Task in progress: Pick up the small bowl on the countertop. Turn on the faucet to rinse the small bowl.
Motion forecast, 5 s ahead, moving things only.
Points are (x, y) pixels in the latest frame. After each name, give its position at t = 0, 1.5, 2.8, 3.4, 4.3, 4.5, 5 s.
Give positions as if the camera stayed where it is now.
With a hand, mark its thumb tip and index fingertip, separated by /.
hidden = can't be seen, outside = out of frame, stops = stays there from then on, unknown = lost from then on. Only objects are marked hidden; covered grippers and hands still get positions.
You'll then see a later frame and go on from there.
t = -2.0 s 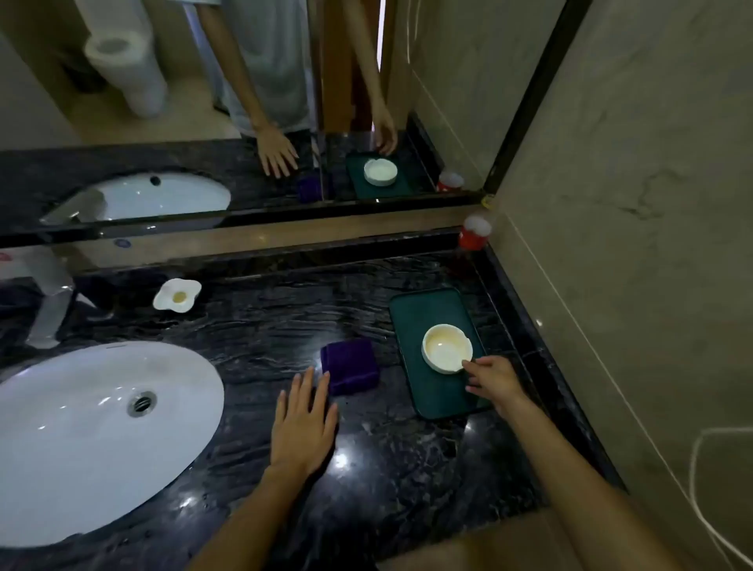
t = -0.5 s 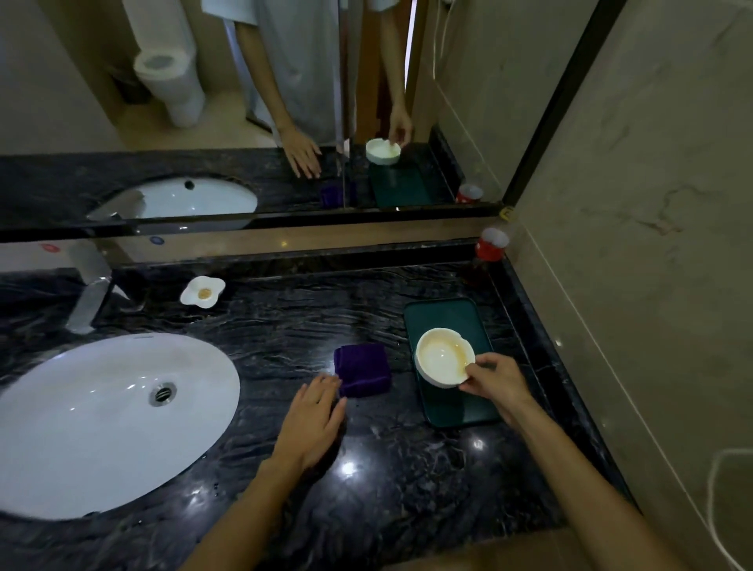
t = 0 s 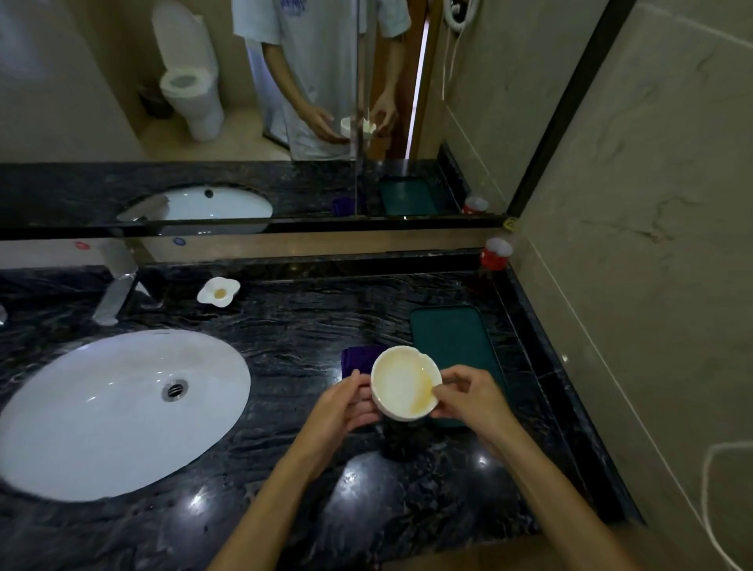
small white bowl: (405, 383) (170, 417) (122, 372) (141, 359) stops
chrome faucet lever: (118, 258) (118, 258) (129, 259) (123, 252) (137, 253) stops
left hand: (359, 372)/(382, 381) (111, 422)/(146, 424) (88, 378)/(107, 377) (108, 364)/(129, 364) (106, 350)/(122, 352) (105, 347)/(119, 345) (111, 359)/(126, 356)
right hand: (433, 392)/(430, 384) (194, 397)/(186, 389) (132, 269)/(116, 287) (117, 251)/(102, 271) (146, 346)/(146, 344) stops

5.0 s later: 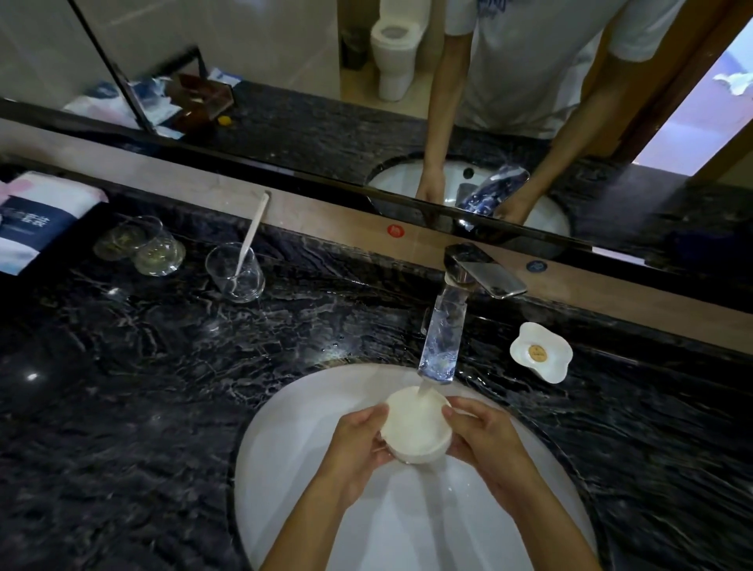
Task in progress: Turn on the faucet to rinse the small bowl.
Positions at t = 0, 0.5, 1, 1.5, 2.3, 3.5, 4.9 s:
left hand: (390, 410)/(405, 409) (387, 401)/(400, 390) (393, 400)/(396, 384) (380, 406)/(395, 398) (393, 426)/(400, 393) (396, 400)/(399, 381) (424, 401)/(426, 381)
right hand: (444, 411)/(439, 403) (442, 423)/(441, 396) (440, 433)/(437, 408) (435, 422)/(429, 416) (445, 425)/(432, 419) (440, 436)/(441, 403) (408, 473)/(420, 396)

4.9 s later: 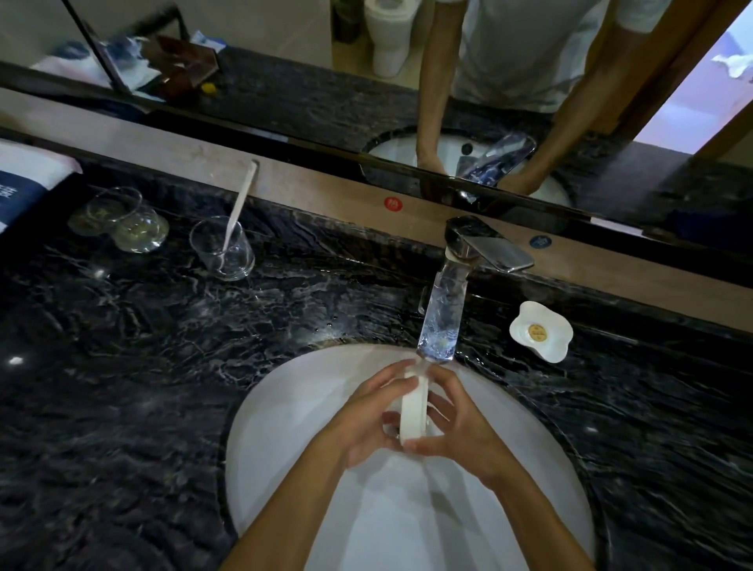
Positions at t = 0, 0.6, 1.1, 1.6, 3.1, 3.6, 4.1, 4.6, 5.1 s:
left hand: (422, 381)/(424, 361) (423, 378)/(424, 356) (422, 386)/(425, 358) (423, 371)/(424, 352) (410, 402)/(402, 367) (396, 390)/(398, 370) (394, 386)/(403, 393) (392, 398)/(394, 375) (392, 388)/(395, 371)
right hand: (405, 454)/(417, 376) (405, 434)/(415, 365) (408, 413)/(416, 361) (406, 444)/(417, 363) (434, 404)/(431, 387) (432, 406)/(415, 404) (423, 438)/(424, 422) (445, 403)/(435, 382) (434, 406)/(416, 404)

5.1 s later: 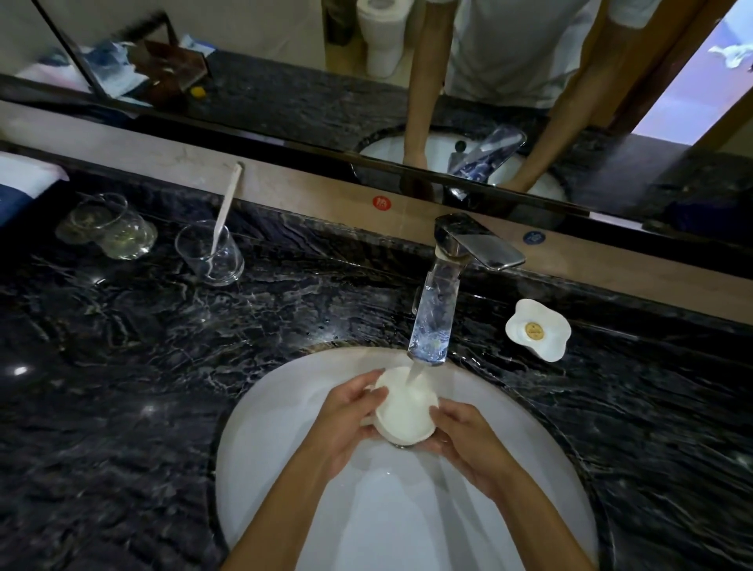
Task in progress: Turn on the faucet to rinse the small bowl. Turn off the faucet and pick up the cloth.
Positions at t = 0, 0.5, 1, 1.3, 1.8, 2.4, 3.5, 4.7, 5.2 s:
small white bowl: (406, 405) (408, 412) (411, 416) (411, 427) (414, 411) (417, 439) (456, 441) (513, 506) (496, 528)
left hand: (386, 391)/(389, 374) (387, 405)/(399, 394) (388, 412)/(393, 387) (387, 426)/(392, 403) (389, 408)/(394, 386) (388, 436)/(392, 411) (390, 463)/(427, 424) (463, 516)/(479, 505) unknown
right hand: (430, 409)/(411, 407) (433, 397)/(423, 401) (450, 419)/(438, 400) (517, 289)/(480, 311) (504, 273)/(480, 294) (443, 444)/(430, 457) (550, 494)/(503, 413) (611, 538)/(582, 507) outside

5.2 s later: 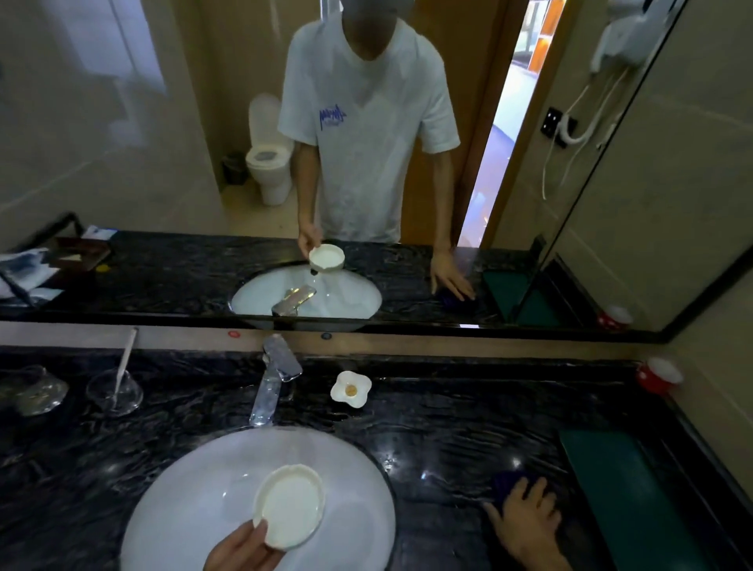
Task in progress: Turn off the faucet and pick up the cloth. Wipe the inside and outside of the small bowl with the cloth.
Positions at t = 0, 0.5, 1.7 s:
small white bowl: (281, 500) (282, 519) (221, 534)
purple cloth: (511, 487) (508, 479) (236, 566)
right hand: (492, 497)/(532, 478) (519, 493)/(523, 491) (238, 569)/(227, 529)

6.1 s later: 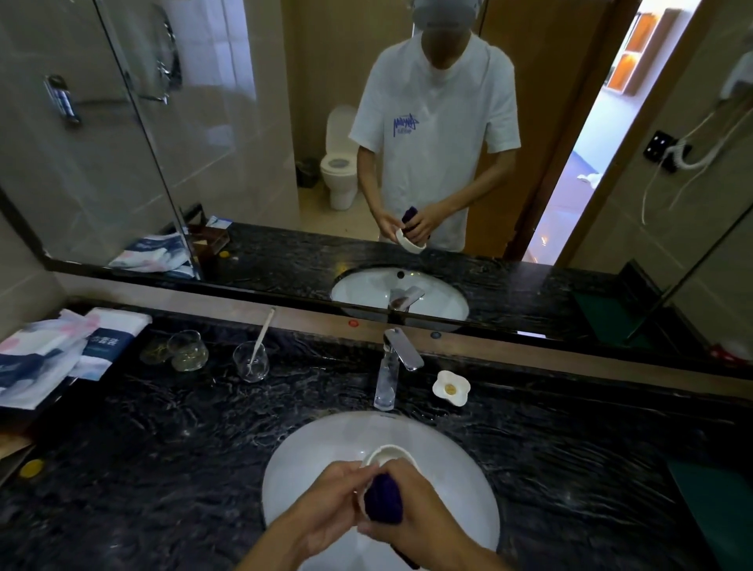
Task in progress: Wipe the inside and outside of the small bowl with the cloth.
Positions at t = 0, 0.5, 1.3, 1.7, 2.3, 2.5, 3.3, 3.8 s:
small white bowl: (386, 473) (382, 508) (397, 520) (414, 512) (416, 502) (428, 528) (416, 524) (411, 513)
purple cloth: hidden hidden (444, 487) (432, 455) (443, 470) (422, 467) (423, 471) (443, 479)
left hand: (384, 470)/(395, 481) (386, 482)/(397, 492) (389, 493)/(404, 500) (406, 483)/(418, 494) (401, 494)/(411, 497) (408, 501)/(413, 511) (393, 503)/(400, 517) (397, 517)/(408, 530)

